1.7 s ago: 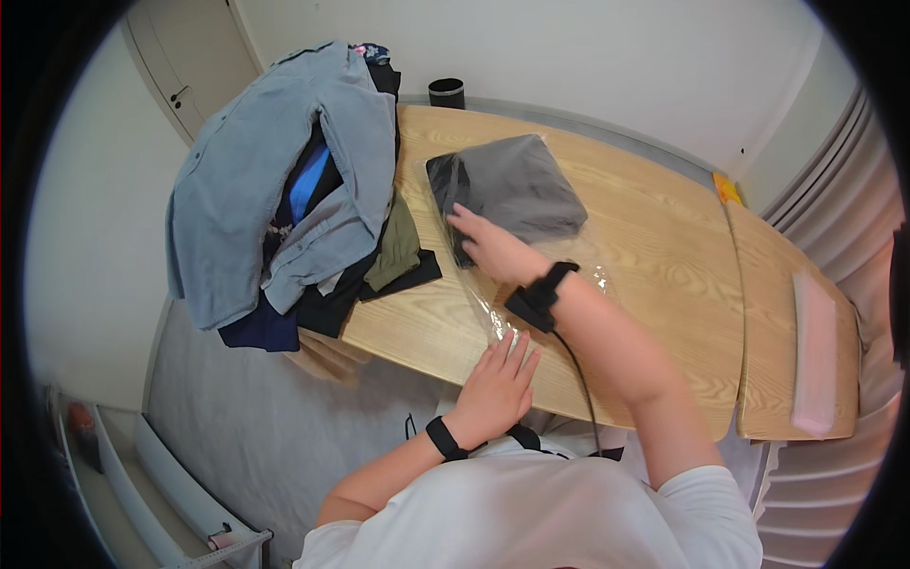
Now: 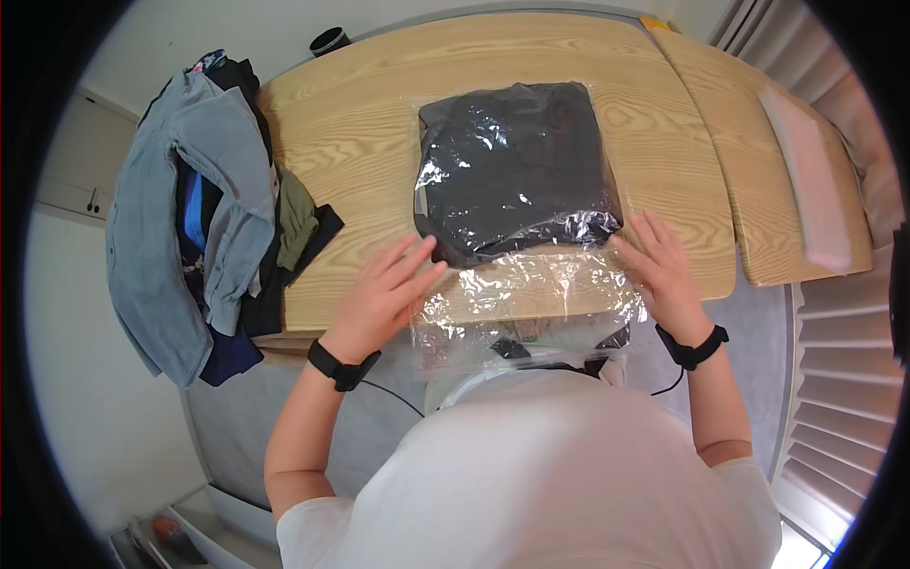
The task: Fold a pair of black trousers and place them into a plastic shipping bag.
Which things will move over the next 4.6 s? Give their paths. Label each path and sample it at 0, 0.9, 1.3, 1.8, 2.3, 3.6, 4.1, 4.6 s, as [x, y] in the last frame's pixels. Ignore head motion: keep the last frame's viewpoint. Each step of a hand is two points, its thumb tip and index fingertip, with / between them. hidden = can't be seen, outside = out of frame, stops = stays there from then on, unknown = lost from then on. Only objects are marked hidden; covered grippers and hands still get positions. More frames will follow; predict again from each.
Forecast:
clear plastic bag with folded black trousers: [515, 182] [534, 153] [537, 81] [538, 198] stops
left hand: [412, 296]/[440, 266] [293, 32]/[342, 45] [310, 44]/[354, 54] [429, 251]/[448, 274] [428, 245]/[443, 266] [531, 268]/[533, 199] [526, 263]/[530, 195] [518, 253]/[543, 182]
right hand: [639, 269]/[624, 234] [751, 48]/[714, 58] [737, 52]/[709, 68] [669, 246]/[654, 267] [672, 243]/[664, 246] [561, 257]/[551, 208] [605, 257]/[597, 207] [570, 261]/[550, 203]

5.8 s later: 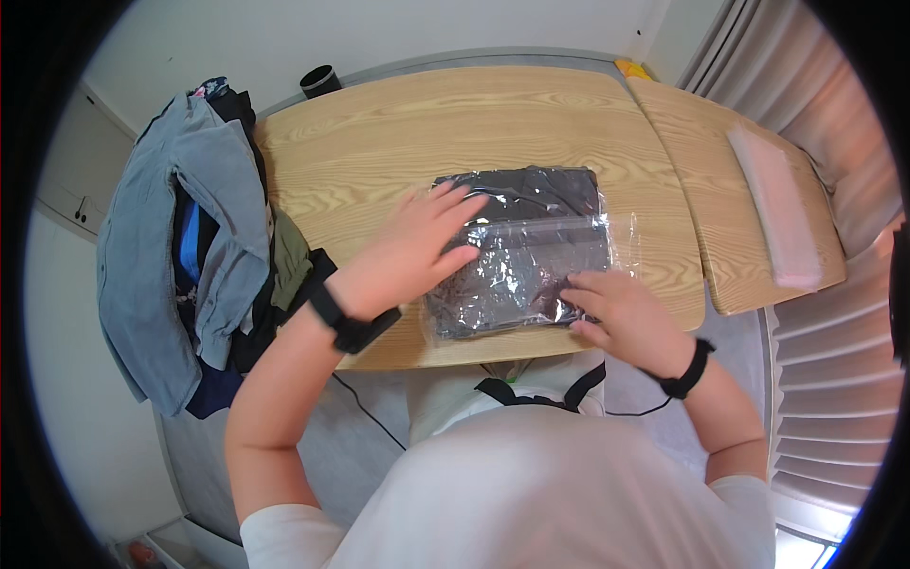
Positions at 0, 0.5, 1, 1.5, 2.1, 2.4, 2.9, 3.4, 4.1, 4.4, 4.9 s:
clear plastic bag with folded black trousers: [519, 252] [519, 247] [529, 250] [497, 190] [488, 179] [506, 185] [540, 264] [533, 264] [534, 266] [540, 260] [550, 190]
left hand: [470, 259]/[482, 208] [468, 340]/[462, 285] [439, 289]/[426, 289] [339, 187]/[369, 155] [413, 221]/[405, 201] [414, 220]/[409, 208] [463, 252]/[434, 243] [507, 317]/[523, 253] [506, 311]/[522, 246] [458, 290]/[458, 240] [415, 318]/[411, 298]
right hand: [581, 321]/[574, 289] [595, 301]/[601, 279] [640, 322]/[635, 267] [603, 192]/[598, 190] [581, 196]/[584, 178] [609, 200]/[609, 190] [619, 250]/[630, 220] [565, 316]/[542, 264] [566, 312]/[543, 257] [548, 337]/[515, 303] [557, 235]/[520, 211]

